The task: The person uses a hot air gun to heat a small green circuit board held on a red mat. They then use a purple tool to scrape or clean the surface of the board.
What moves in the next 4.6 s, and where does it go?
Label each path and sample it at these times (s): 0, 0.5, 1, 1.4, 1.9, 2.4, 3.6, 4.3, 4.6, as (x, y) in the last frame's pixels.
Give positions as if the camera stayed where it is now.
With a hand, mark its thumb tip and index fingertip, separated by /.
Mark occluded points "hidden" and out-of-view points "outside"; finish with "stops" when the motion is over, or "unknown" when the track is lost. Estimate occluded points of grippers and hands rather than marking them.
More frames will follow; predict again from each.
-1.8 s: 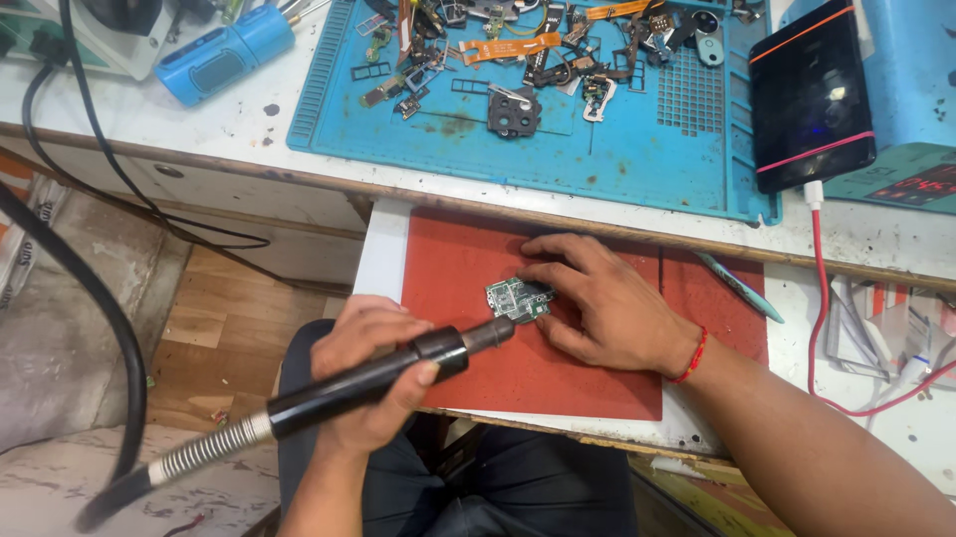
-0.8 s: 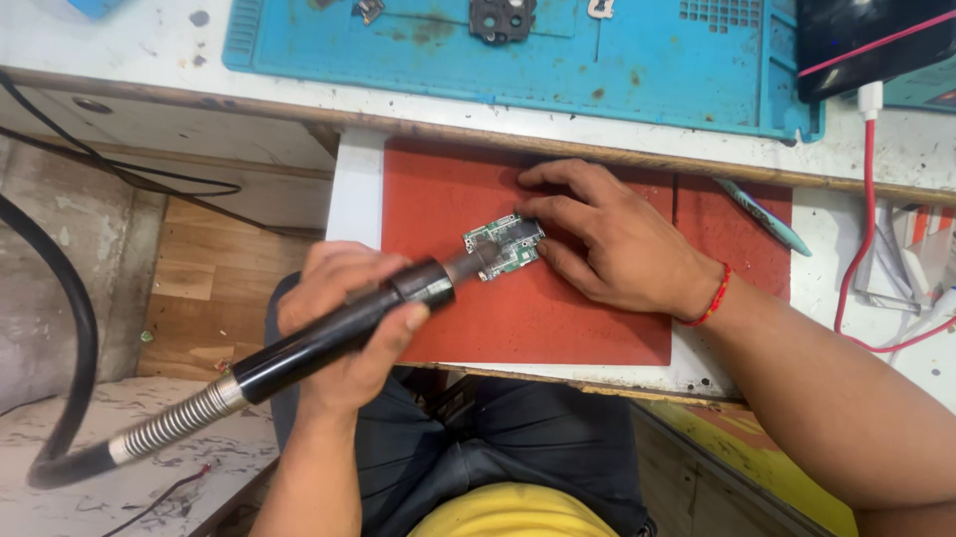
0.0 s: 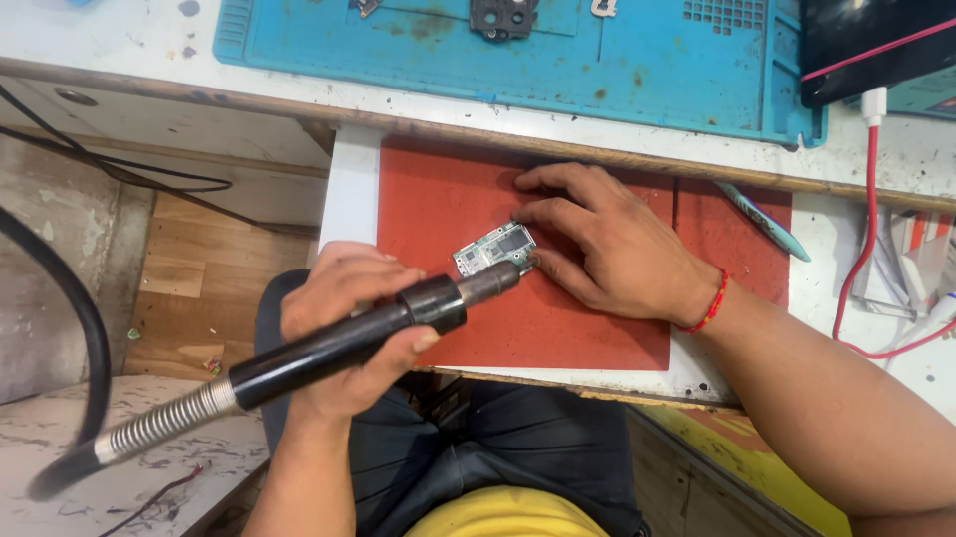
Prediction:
black hot air gun: (336, 349) (337, 350) (337, 329) (340, 341) (337, 322) (334, 331) (340, 336) (340, 341) (324, 330)
left hand: (436, 334)/(412, 278) (433, 321)/(407, 277) (425, 289)/(391, 261) (436, 317)/(407, 269) (430, 286)/(397, 255) (426, 307)/(401, 265) (435, 312)/(412, 270) (427, 316)/(405, 277) (415, 296)/(386, 264)

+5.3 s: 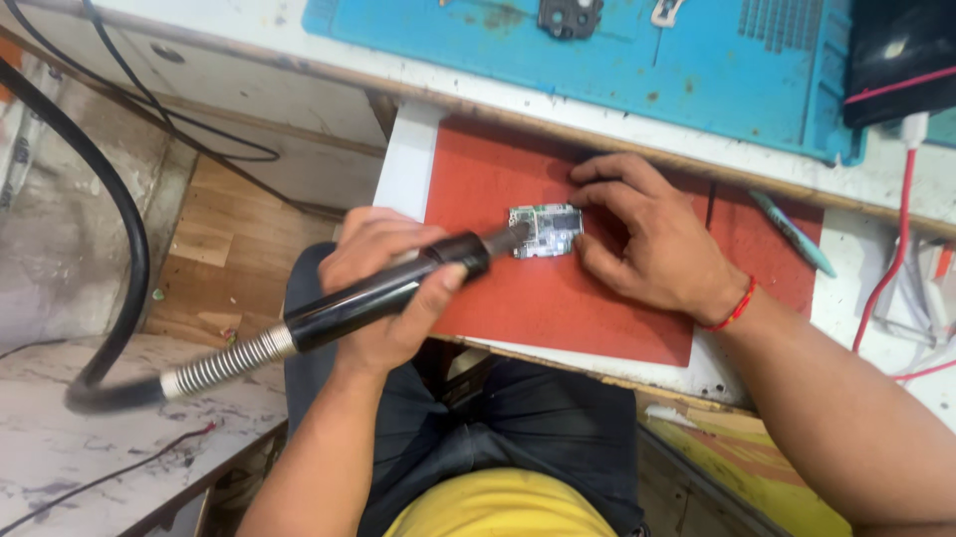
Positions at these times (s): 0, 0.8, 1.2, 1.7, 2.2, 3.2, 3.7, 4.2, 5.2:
black hot air gun: (376, 295) (383, 297) (382, 289) (384, 296) (393, 305) (391, 295) (383, 291) (383, 295) (390, 309)
small green circuit board: (545, 230) (562, 231) stops
left hand: (461, 271)/(435, 238) (466, 283)/(452, 248) (463, 265)/(442, 236) (469, 277)/(454, 252) (481, 298)/(468, 260) (475, 273)/(449, 238) (465, 261)/(441, 234) (468, 274)/(446, 245) (474, 299)/(459, 259)
right hand: (584, 242)/(579, 199) (588, 263)/(569, 201) (591, 263)/(567, 205) (584, 272)/(567, 209) stops

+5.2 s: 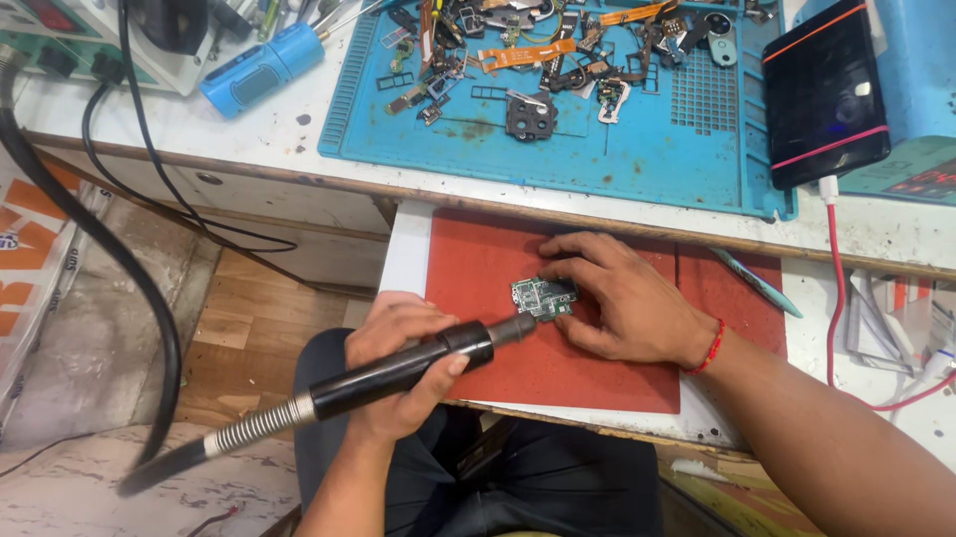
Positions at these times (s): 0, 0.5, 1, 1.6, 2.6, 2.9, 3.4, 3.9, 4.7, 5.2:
black hot air gun: (393, 373) (387, 363) (383, 356) (390, 360) (401, 358) (401, 366) (406, 362) (401, 354) (408, 363) (401, 356)
small green circuit board: (544, 297) (541, 298) (542, 301) (542, 300) (528, 301) stops
left hand: (465, 358)/(451, 324) (454, 339)/(436, 318) (453, 331)/(432, 306) (458, 331)/(437, 311) (469, 341)/(445, 308) (473, 353)/(450, 318) (479, 348)/(456, 314) (475, 336)/(448, 303) (483, 359)/(459, 313) (476, 338)/(449, 304)

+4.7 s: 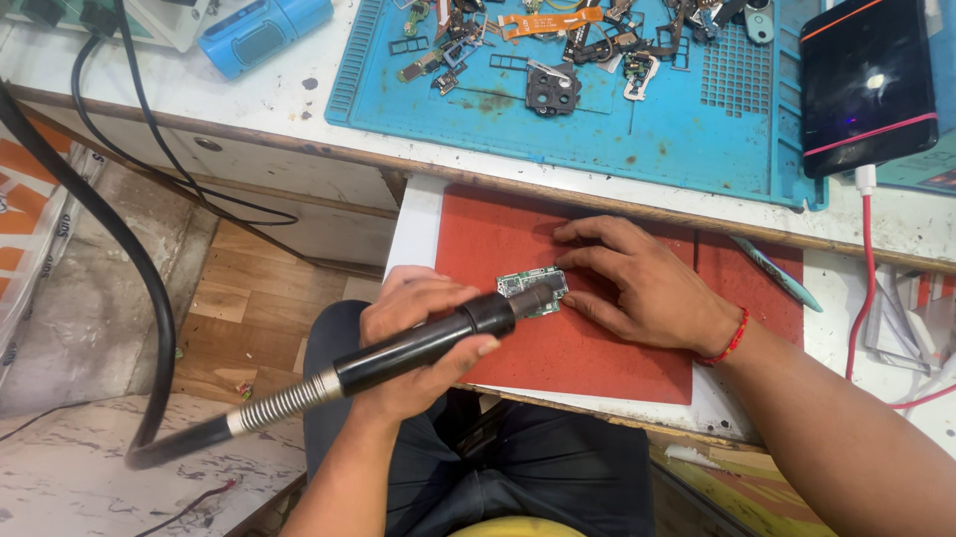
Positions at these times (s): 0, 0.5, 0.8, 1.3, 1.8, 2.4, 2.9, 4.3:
small green circuit board: (532, 291) (538, 289) (538, 288) (538, 283) (545, 284) (564, 284) (563, 283) (545, 285)
left hand: (495, 345)/(471, 295) (489, 322)/(460, 285) (481, 325)/(457, 297) (487, 346)/(467, 301) (482, 348)/(465, 309) (477, 330)/(458, 300) (484, 350)/(467, 306) (483, 352)/(463, 306)

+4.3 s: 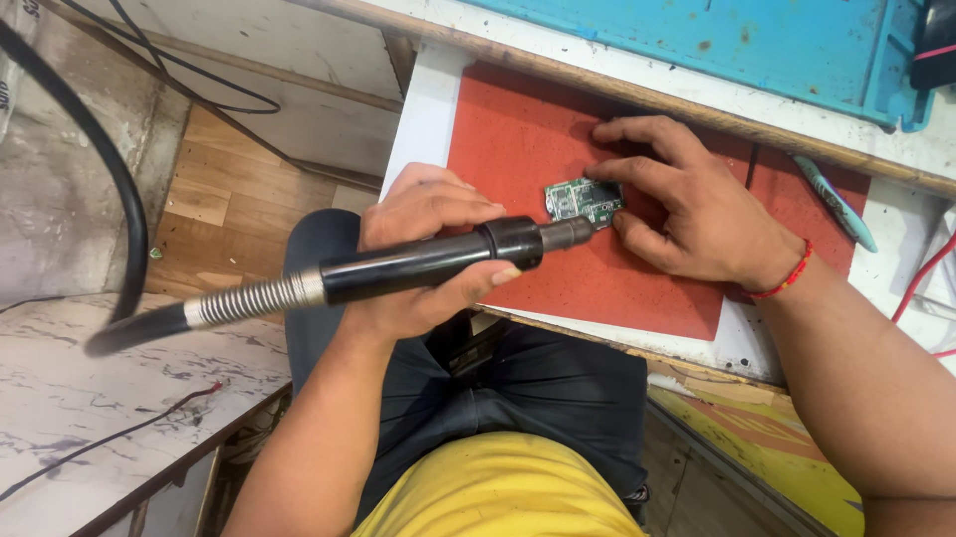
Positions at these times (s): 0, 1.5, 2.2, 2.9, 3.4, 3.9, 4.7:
black hot air gun: (418, 264) (417, 241) (419, 252) (399, 239) (406, 245) (449, 268) outside
small green circuit board: (583, 201) (570, 196) (582, 185) (596, 188) (601, 189) (583, 156) (583, 156)
left hand: (512, 270)/(491, 216) (512, 249)/(487, 196) (509, 249)/(476, 196) (490, 216)/(462, 187) (493, 241)/(474, 205) (541, 270)/(508, 218) outside
right hand: (626, 223)/(597, 172) (613, 216)/(598, 164) (624, 208)/(616, 161) (606, 239)/(598, 152) (599, 233)/(596, 164) (571, 305)/(570, 196) (601, 211)/(674, 100)

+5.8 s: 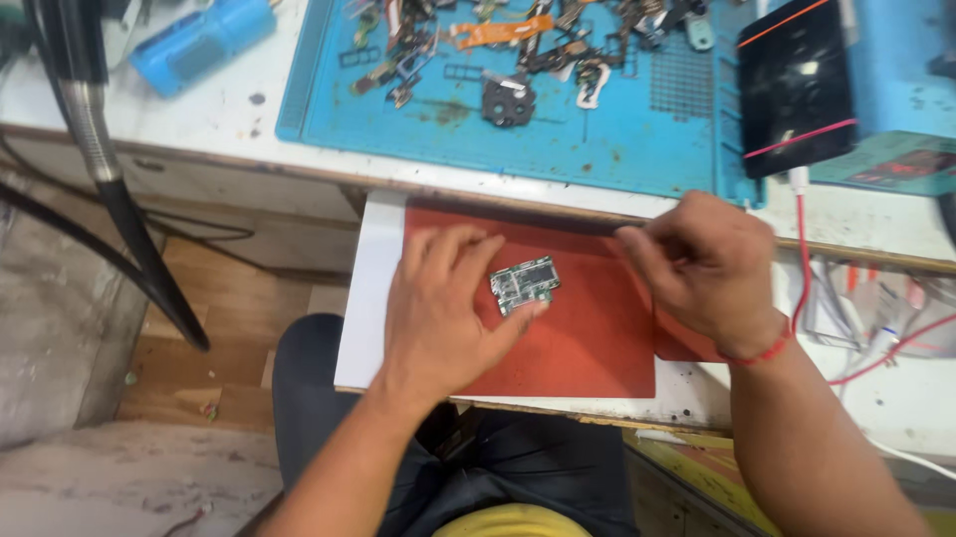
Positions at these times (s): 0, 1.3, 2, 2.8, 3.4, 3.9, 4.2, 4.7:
teal and purple toothbrush: hidden (634, 348) (579, 335) (567, 335) (574, 352) (578, 331) (569, 345) (578, 307)
left hand: (531, 301)/(496, 246) (525, 326)/(502, 286) (522, 335)/(497, 290) (516, 335)/(493, 298) (522, 332)/(490, 258) (517, 332)/(490, 267) (517, 329)/(492, 284) (513, 330)/(486, 274)
right hand: (623, 237)/(654, 247) (638, 357)/(623, 341) (597, 375)/(562, 306) (585, 382)/(555, 316) (597, 372)/(553, 312) (600, 376)/(552, 315) (601, 364)/(555, 303) (591, 362)/(553, 302)

